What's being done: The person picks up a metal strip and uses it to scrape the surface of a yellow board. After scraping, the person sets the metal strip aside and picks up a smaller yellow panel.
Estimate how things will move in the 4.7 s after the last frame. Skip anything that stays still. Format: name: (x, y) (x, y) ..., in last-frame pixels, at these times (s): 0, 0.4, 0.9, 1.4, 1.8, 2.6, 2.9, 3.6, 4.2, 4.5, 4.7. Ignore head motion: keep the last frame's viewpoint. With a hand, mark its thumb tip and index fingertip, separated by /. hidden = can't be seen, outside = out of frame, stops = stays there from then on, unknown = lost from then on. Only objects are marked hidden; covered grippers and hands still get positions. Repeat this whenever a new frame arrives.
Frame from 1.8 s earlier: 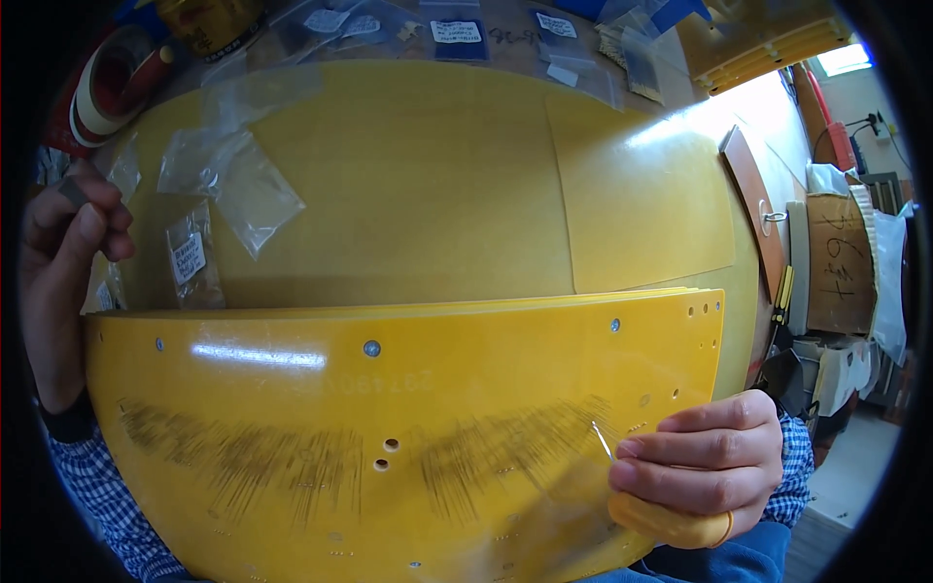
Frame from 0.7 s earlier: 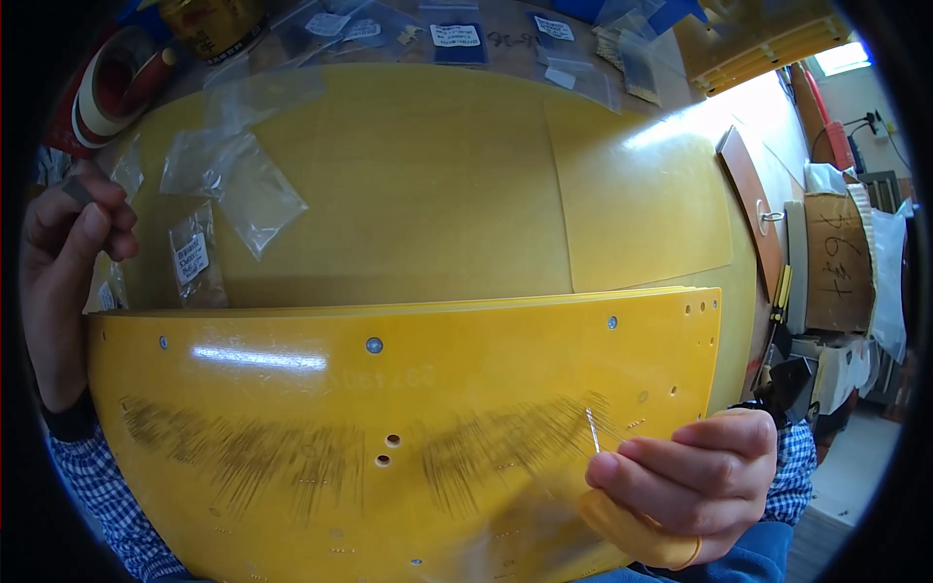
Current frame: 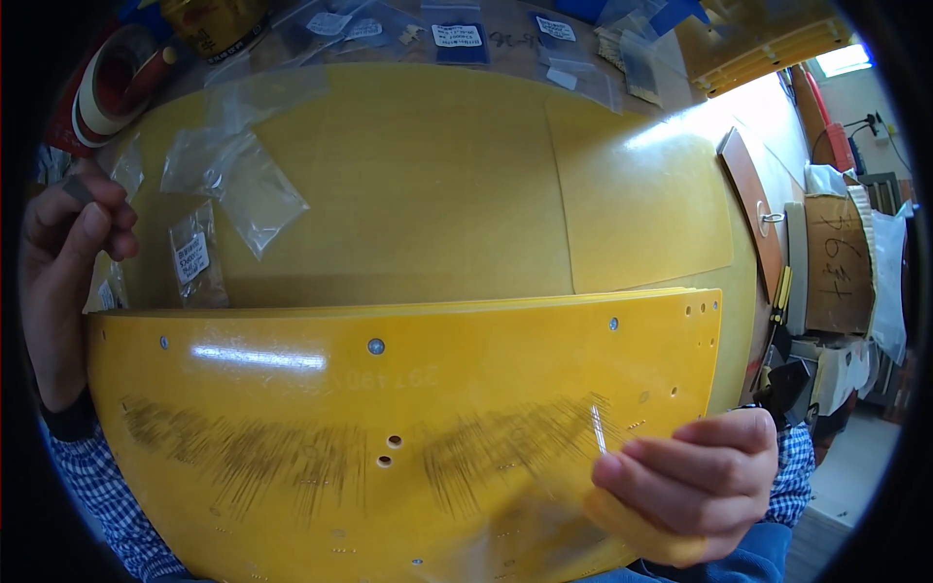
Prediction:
thin metal pins: (599, 431) (599, 445) (597, 454) (599, 451) stops
left hand: (100, 205)/(116, 197) (67, 201)/(83, 192) (92, 208)/(107, 201) (91, 207)/(109, 197) (93, 210)/(108, 202) (89, 210)/(108, 200) (89, 212)/(105, 204) (89, 213)/(105, 205) (89, 209)/(107, 200) (88, 213)/(102, 204) (98, 210)/(113, 200)
right hand: (625, 486)/(606, 499) (620, 501)/(604, 512) (624, 508)/(606, 516) (634, 504)/(607, 514) (632, 496)/(617, 507) stops

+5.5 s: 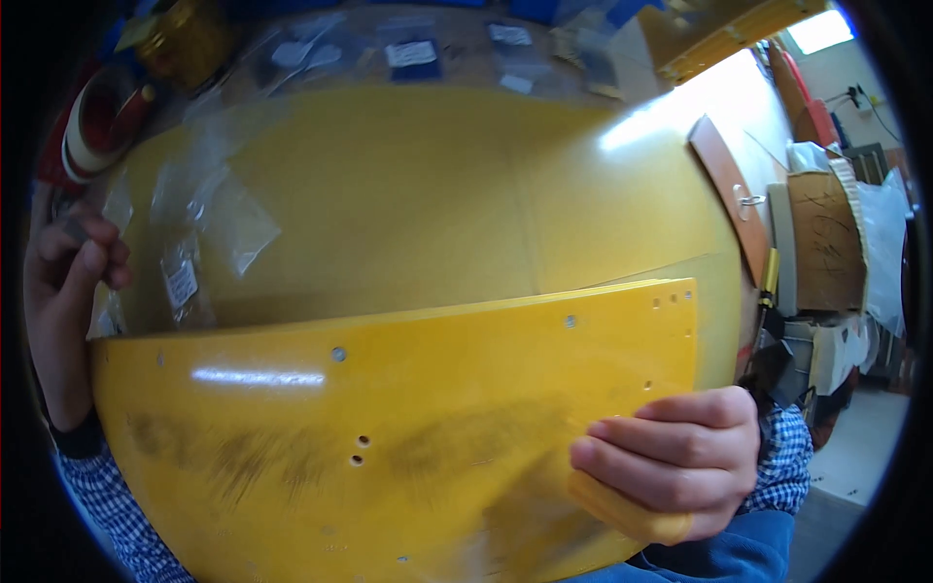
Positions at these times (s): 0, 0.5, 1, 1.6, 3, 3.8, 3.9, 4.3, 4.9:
small flat brownish strip: (74, 230) (123, 224) (96, 226) hidden hidden hidden hidden hidden hidden
small thin yellow panel: (609, 194) (609, 194) (609, 194) (688, 95) (640, 269) (601, 290) (621, 286) (597, 303) (429, 353)
left hand: (101, 242)/(108, 238) (120, 243)/(118, 226) (104, 248)/(118, 237) unknown
right hand: (615, 474)/(594, 484) (714, 284)/(729, 235) (662, 204)/(692, 112) (743, 79)/(729, 58) (664, 111)/(635, 105) (635, 140)/(628, 124) (649, 129)/(635, 117) (630, 142)/(616, 125) (610, 164)/(564, 109)

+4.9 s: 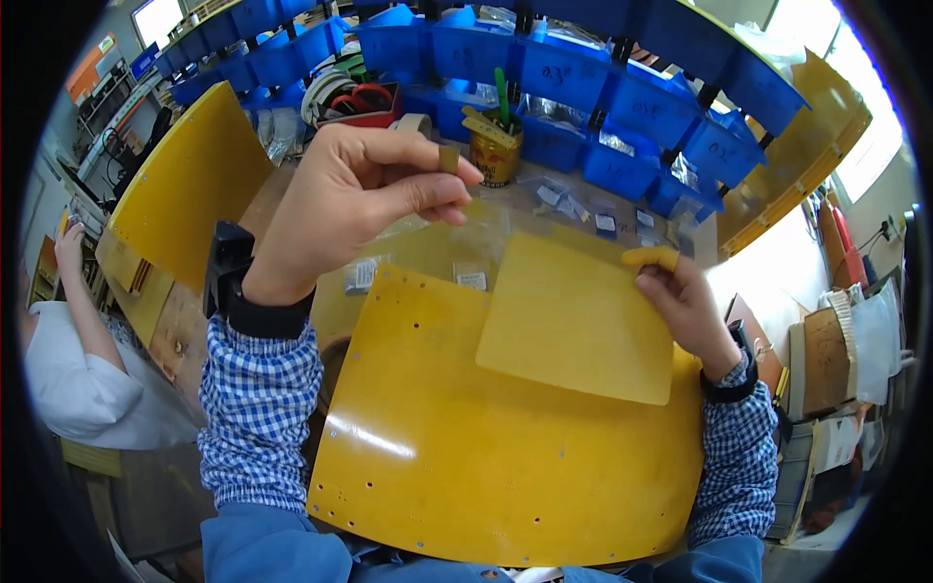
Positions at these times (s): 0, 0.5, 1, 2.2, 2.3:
small flat brownish strip: (448, 159) (486, 186) (481, 199) (490, 221) (491, 221)
small thin yellow panel: (579, 321) (585, 316) (587, 337) (585, 345) (586, 345)
left hand: (454, 182)/(467, 176) (471, 210)/(483, 193) (473, 217)/(483, 211) (482, 236)/(493, 233) (484, 237)/(494, 234)

